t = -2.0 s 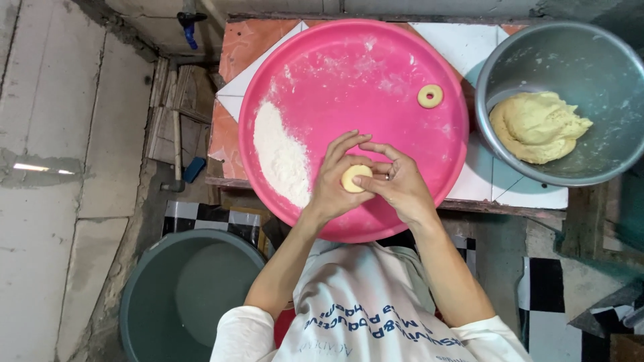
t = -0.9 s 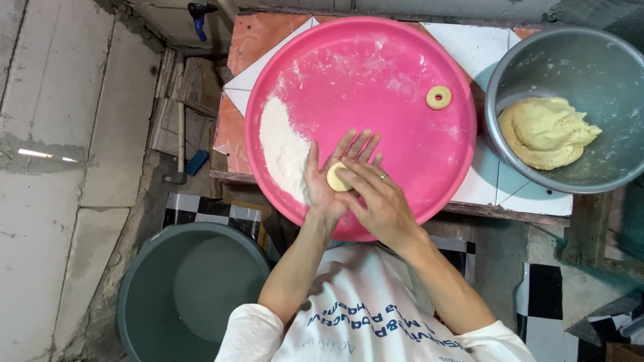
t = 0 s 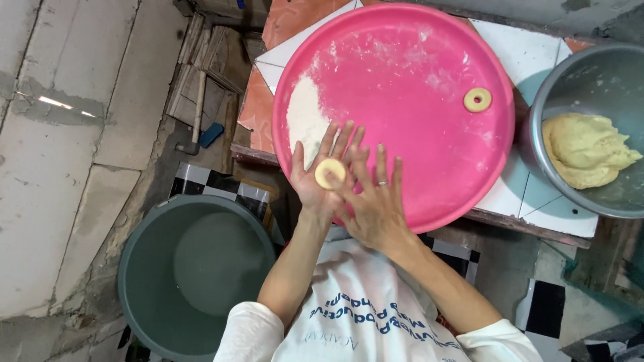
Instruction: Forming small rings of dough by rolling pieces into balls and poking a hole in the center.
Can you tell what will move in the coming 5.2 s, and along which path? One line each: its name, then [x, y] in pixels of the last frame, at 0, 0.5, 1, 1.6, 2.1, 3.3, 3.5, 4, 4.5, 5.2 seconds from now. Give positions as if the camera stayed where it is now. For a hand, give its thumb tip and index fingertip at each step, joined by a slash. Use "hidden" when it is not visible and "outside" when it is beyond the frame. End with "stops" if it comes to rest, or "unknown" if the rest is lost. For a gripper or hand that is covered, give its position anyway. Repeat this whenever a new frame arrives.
small yellow dough piece: [330, 174] [334, 173] [338, 177] [353, 175] [336, 168] [268, 177] [271, 177] [318, 163] [348, 163] [345, 167]
left hand: [296, 146]/[333, 126] [301, 145]/[340, 124] [303, 145]/[346, 127] [310, 144]/[355, 130] [306, 142]/[337, 125] [229, 168]/[257, 145] [233, 166]/[261, 145] [285, 138]/[324, 129] [324, 132]/[363, 133] [330, 137]/[370, 141]
right hand: [332, 200]/[328, 170] [340, 201]/[337, 169] [348, 196]/[346, 165] [345, 178]/[351, 144] [345, 190]/[343, 168] [326, 157]/[313, 151] [327, 158]/[312, 150] [365, 188]/[343, 166] [375, 189]/[358, 173] [373, 195]/[355, 179]

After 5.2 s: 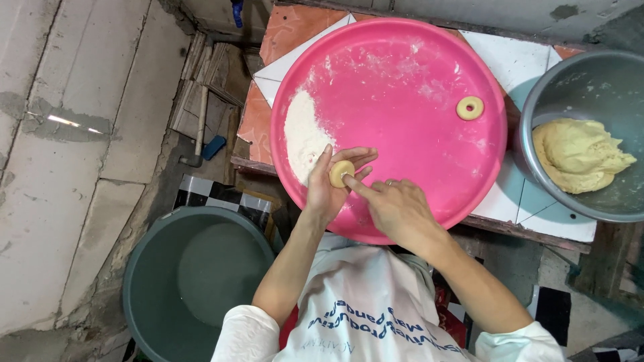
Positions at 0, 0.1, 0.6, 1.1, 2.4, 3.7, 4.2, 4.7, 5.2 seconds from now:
small yellow dough piece: [341, 173] [342, 173] [352, 179] [353, 180] [368, 179] [373, 191] [392, 202] [494, 201] [515, 207]
left hand: [325, 144]/[364, 147] [329, 146]/[367, 149] [354, 155]/[382, 159] [354, 153]/[382, 165] [374, 163]/[377, 145] [395, 192]/[389, 153] [382, 193]/[388, 176] [498, 184]/[502, 176] [565, 123]/[623, 107]
right hand: [370, 201]/[351, 185] [364, 212]/[350, 183] [367, 218]/[352, 183] [370, 216]/[355, 186] [374, 211]/[359, 187] [367, 241]/[358, 206] [401, 209]/[407, 230] [453, 223]/[469, 215] [477, 225]/[501, 193]

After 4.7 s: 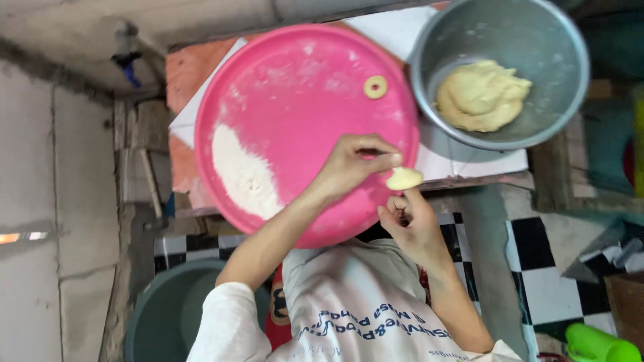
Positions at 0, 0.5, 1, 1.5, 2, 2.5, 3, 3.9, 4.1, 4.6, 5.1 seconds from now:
small yellow dough piece: [404, 179] [431, 174] [286, 174] [212, 199] [207, 207] [237, 197] [239, 194] [255, 195] [252, 197] [244, 198] [252, 200]
left hand: [397, 164]/[399, 155] [445, 84]/[484, 55] [299, 161]/[292, 150] [192, 198]/[193, 175] [180, 207]/[195, 185] [206, 198]/[228, 175] [217, 194]/[237, 168] [246, 184]/[260, 174] [257, 188]/[264, 176] [224, 187]/[245, 174] [233, 191]/[255, 176]
right hand: [378, 211]/[388, 199] [405, 202]/[416, 165] [308, 214]/[298, 189] [264, 215]/[256, 201] [253, 211]/[253, 197] [252, 216]/[248, 208] [259, 217]/[257, 201] [254, 216]/[263, 212] [261, 213]/[267, 213] [270, 224]/[261, 206] [266, 222]/[258, 207]

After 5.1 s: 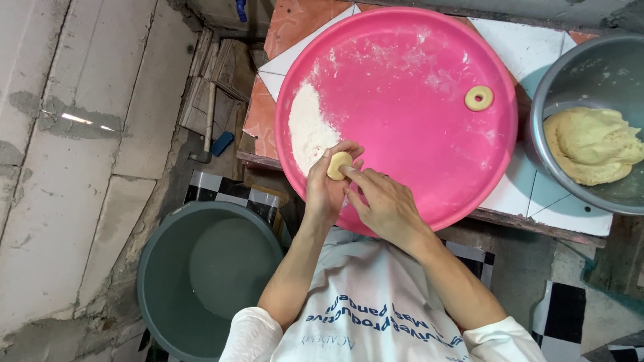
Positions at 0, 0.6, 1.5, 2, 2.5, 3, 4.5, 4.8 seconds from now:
small yellow dough piece: [340, 165] [339, 166] [357, 162] [360, 158] [364, 159] [359, 157] [376, 163] [363, 179]
left hand: [325, 149]/[348, 142] [334, 150]/[351, 145] [356, 145]/[363, 135] [362, 148]/[368, 134] [367, 155]/[375, 144] [371, 155]/[372, 137] [354, 141]/[376, 136] [367, 156]/[380, 149]
right hand: [349, 191]/[345, 174] [351, 208]/[340, 171] [363, 202]/[351, 169] [368, 193]/[357, 171] [363, 206]/[357, 169] [366, 205]/[358, 172] [379, 194]/[371, 174] [368, 217]/[362, 177]

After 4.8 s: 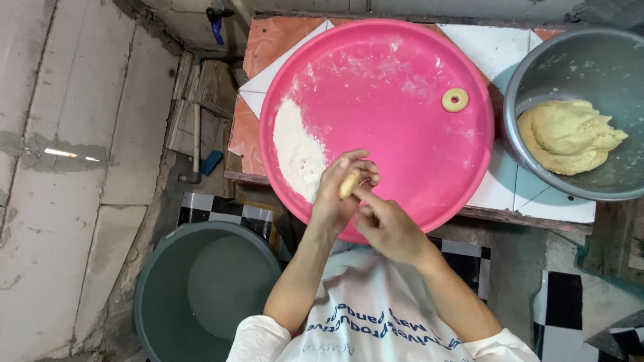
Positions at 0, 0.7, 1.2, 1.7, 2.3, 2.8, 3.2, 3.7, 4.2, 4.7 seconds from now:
small yellow dough piece: [349, 183] [354, 204] [426, 125] [399, 137] [386, 168] [395, 169] [402, 132] [393, 151] [399, 151] [404, 150]
left hand: [351, 161]/[364, 152] [318, 144]/[369, 133] [323, 154]/[333, 145] [332, 164]/[340, 157] [377, 137]/[401, 137] [411, 204]/[447, 158] [353, 174]/[361, 164] [369, 150]/[391, 155] [426, 184]/[457, 151] [348, 167]/[358, 163]
right hand: [357, 220]/[348, 182] [362, 250]/[348, 198] [416, 154]/[422, 139] [390, 154]/[398, 142] [412, 169]/[390, 165] [412, 172]/[399, 175] [393, 155]/[402, 144] [412, 150]/[398, 148] [404, 183]/[386, 199] [391, 167]/[402, 155]

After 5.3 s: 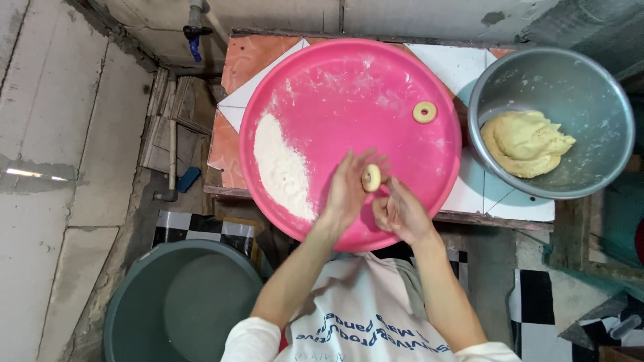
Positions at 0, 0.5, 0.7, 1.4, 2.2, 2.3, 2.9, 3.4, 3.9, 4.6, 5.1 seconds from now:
small yellow dough piece: [371, 178] [404, 151] [404, 149] [368, 187] [381, 157] [377, 152] [367, 184] [381, 163] [384, 149] [390, 148] [396, 148]
left hand: [351, 152]/[375, 148] [360, 180]/[373, 158] [331, 181]/[340, 169] [352, 155]/[377, 152] [337, 193]/[343, 191] [341, 198]/[347, 194] [355, 147]/[384, 143] [348, 236]/[393, 195] [350, 206]/[356, 200] [403, 187]/[432, 146] [336, 192]/[343, 180]
right hand: [397, 177]/[376, 178] [401, 169]/[391, 165] [391, 168]/[398, 165] [390, 175]/[377, 197] [374, 169]/[383, 160] [369, 169]/[377, 157] [388, 190]/[368, 184] [397, 183]/[389, 181] [375, 161]/[382, 154] [397, 193]/[370, 201] [383, 166]/[396, 163]

